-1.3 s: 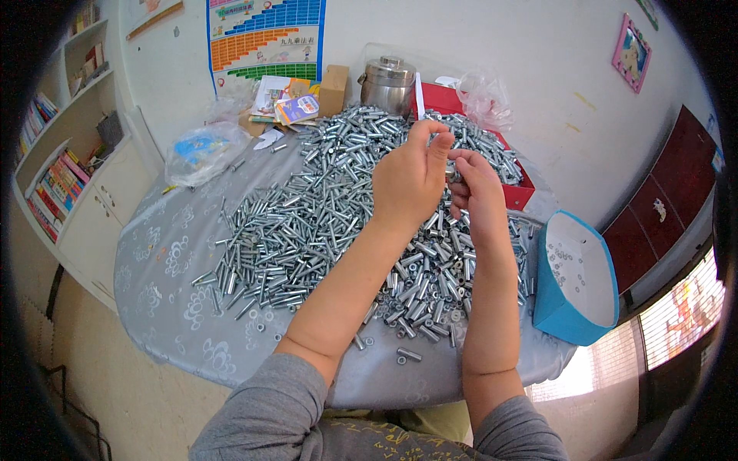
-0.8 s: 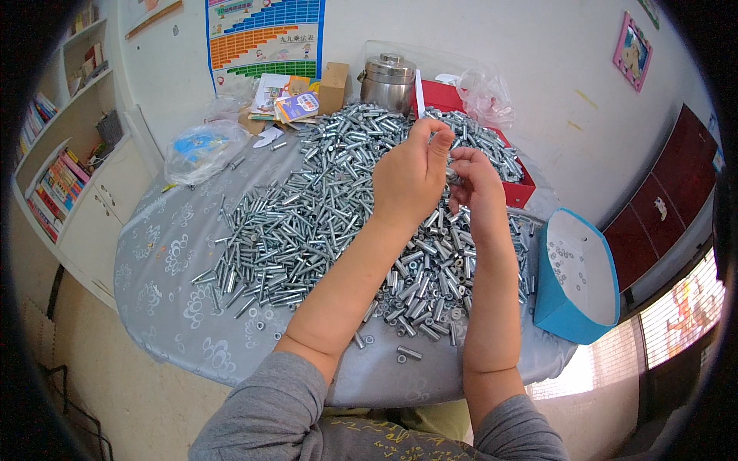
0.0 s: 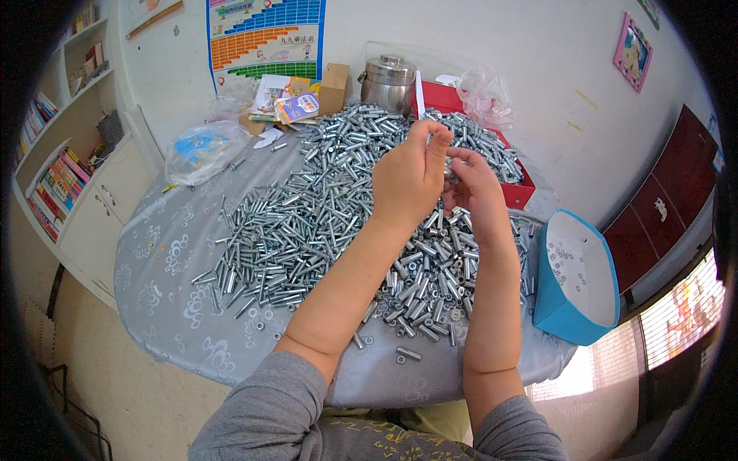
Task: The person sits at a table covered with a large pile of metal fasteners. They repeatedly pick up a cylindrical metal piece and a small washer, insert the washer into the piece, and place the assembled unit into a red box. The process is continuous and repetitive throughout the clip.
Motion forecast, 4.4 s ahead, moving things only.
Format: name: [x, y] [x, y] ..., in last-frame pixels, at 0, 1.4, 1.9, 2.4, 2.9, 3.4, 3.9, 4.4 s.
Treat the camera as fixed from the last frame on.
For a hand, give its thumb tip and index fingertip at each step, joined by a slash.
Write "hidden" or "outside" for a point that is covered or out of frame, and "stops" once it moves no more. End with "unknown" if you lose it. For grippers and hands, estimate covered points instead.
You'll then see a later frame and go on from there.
left hand: [446, 130]/[439, 135] [444, 133]/[437, 138] [444, 131]/[434, 136] [442, 131]/[436, 136] [436, 127]/[432, 134] [437, 130]/[431, 136] [439, 144]/[429, 153] [427, 142]/[412, 148]
right hand: [454, 163]/[447, 151] [454, 167]/[454, 145] [462, 165]/[472, 153] [449, 147]/[425, 161] [466, 151]/[459, 160] [432, 168]/[426, 172] [435, 181]/[431, 185] [456, 188]/[456, 188]

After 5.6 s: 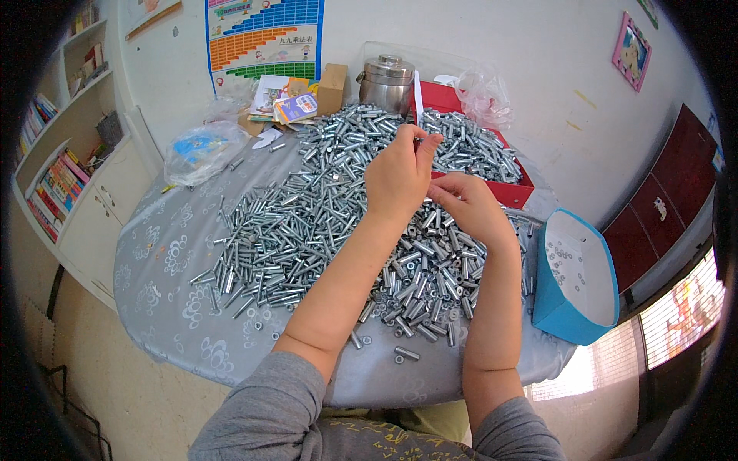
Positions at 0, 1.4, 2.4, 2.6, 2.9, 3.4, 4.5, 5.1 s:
left hand: [436, 136]/[420, 138] [418, 128]/[410, 134] [430, 137]/[421, 144] [433, 134]/[422, 137] [391, 121]/[410, 133] [453, 157]/[435, 189] [465, 160]/[447, 190] [465, 160]/[448, 191]
right hand: [429, 194]/[428, 190] [444, 159]/[439, 143] [466, 144]/[463, 135] [445, 141]/[440, 129] [410, 161]/[404, 149] [488, 159]/[481, 154] [459, 167]/[456, 154] [454, 178]/[453, 174]

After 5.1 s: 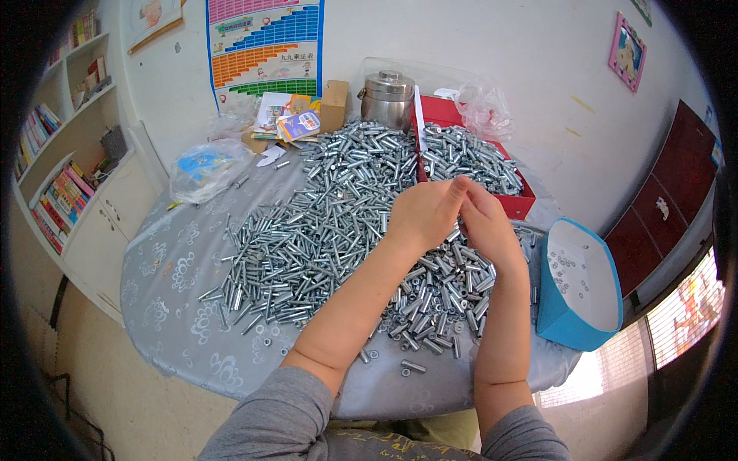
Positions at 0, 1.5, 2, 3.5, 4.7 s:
left hand: [467, 178]/[452, 208] [449, 163]/[438, 185] [448, 165]/[436, 186] [445, 167]/[432, 191] [424, 160]/[395, 163]
right hand: [457, 195]/[456, 191] [455, 186]/[447, 178] [454, 187]/[445, 178] [462, 175]/[453, 181] [479, 192]/[488, 188]

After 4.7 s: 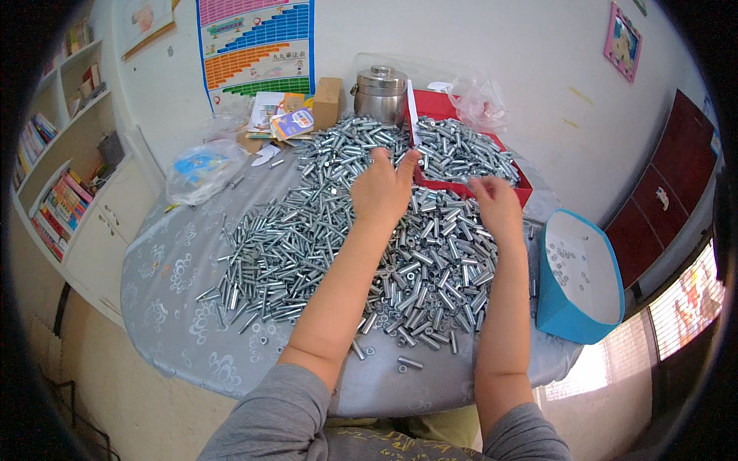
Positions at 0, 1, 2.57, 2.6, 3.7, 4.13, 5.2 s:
left hand: [414, 153]/[385, 157] [387, 129]/[374, 130] [411, 138]/[414, 139] [414, 140]/[417, 139] [439, 152]/[429, 157] stops
right hand: [473, 184]/[482, 180] [420, 164]/[425, 164] [490, 143]/[484, 138] [487, 145]/[481, 140] [447, 173]/[436, 163] stops

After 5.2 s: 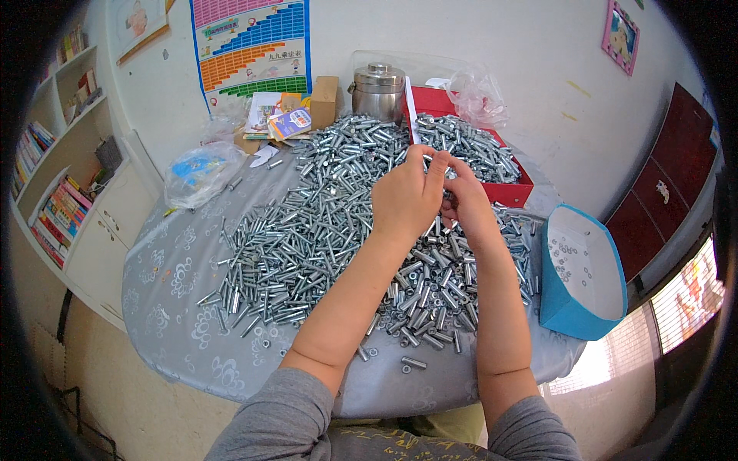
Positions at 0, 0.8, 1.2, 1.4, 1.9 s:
right hand: [448, 175]/[436, 159] [447, 181]/[438, 163] [446, 179]/[441, 159] [459, 173]/[466, 160] [460, 176]/[463, 188]

